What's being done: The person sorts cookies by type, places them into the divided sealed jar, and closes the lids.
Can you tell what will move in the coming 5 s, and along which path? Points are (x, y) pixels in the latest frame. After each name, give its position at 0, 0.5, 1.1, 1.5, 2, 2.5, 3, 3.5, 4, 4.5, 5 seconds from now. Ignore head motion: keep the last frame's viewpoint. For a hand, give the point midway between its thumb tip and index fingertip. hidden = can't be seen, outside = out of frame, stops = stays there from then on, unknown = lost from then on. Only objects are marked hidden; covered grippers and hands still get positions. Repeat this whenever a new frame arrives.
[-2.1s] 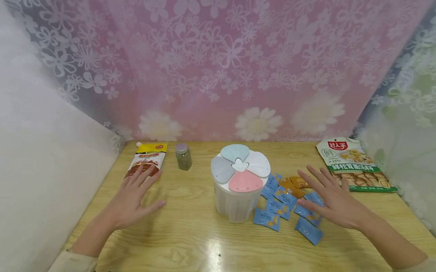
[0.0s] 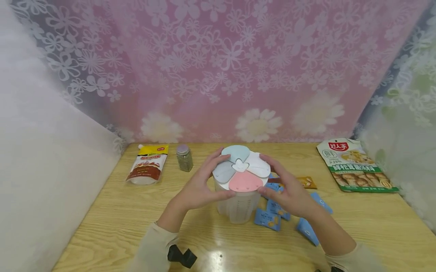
pink petal-shaped jar lid: (245, 182) (245, 182) (242, 166) stops
blue cookie packet: (271, 186) (271, 186) (271, 186) (271, 186) (271, 186) (271, 186) (269, 188) (274, 183) (281, 168) (290, 159) (290, 159)
left hand: (237, 174) (238, 177) (235, 166) stops
right hand: (264, 172) (264, 173) (264, 174) (272, 176) (269, 179) (265, 188) (265, 190) (270, 181) (279, 169) (294, 160) (293, 168)

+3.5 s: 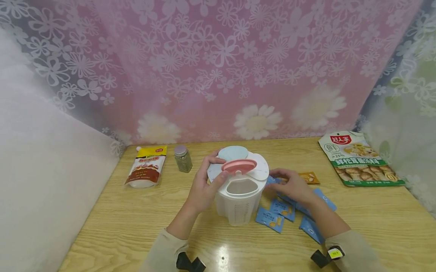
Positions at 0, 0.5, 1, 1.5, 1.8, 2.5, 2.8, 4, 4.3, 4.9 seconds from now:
blue cookie packet: (273, 184) (279, 169) (287, 161) (285, 165) (271, 172) (258, 177) hidden hidden hidden hidden
right hand: (270, 179) (279, 167) (294, 158) (293, 167) (279, 175) (270, 179) (266, 181) (280, 204) (275, 211) (272, 218)

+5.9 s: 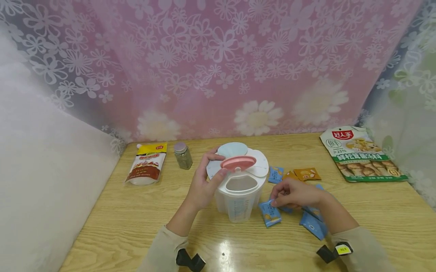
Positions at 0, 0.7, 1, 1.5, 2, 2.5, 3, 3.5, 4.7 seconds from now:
blue cookie packet: (270, 213) (277, 215) (276, 205) (270, 167) (251, 176) hidden hidden hidden hidden
right hand: (278, 204) (288, 204) (291, 196) (291, 167) (269, 175) (265, 178) (282, 180) (286, 193) (284, 200)

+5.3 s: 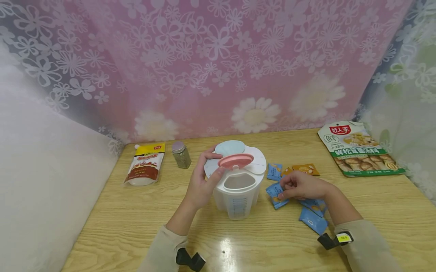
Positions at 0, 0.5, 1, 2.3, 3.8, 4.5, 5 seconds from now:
blue cookie packet: (277, 196) (278, 192) (283, 192) (251, 176) hidden hidden hidden
right hand: (289, 195) (293, 189) (289, 189) (262, 181) (281, 163) (277, 169) (275, 175)

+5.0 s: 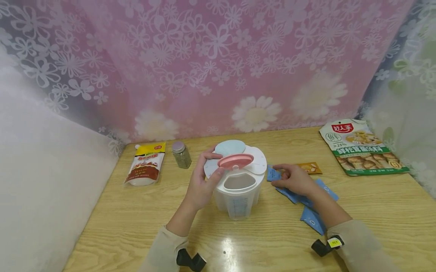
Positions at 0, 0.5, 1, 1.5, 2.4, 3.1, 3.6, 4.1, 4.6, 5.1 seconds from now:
blue cookie packet: (274, 174) (274, 173) (275, 169) (275, 169) (286, 165) (251, 176) (244, 177) hidden hidden hidden
right hand: (276, 174) (275, 173) (281, 173) (284, 172) (294, 168) (264, 185) (258, 181) (273, 175) (285, 177) (291, 176)

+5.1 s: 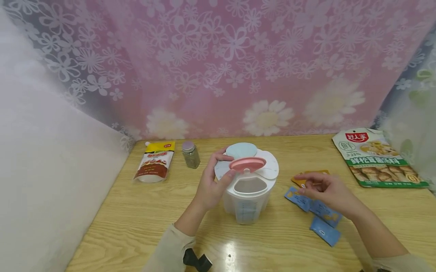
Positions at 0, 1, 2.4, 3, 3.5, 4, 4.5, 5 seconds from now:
blue cookie packet: (298, 199) (298, 199) (296, 190) (290, 181) (262, 169) (256, 183) hidden hidden
right hand: (302, 183) (300, 195) (307, 185) (302, 176) (279, 171) (271, 182) (278, 182) (293, 189)

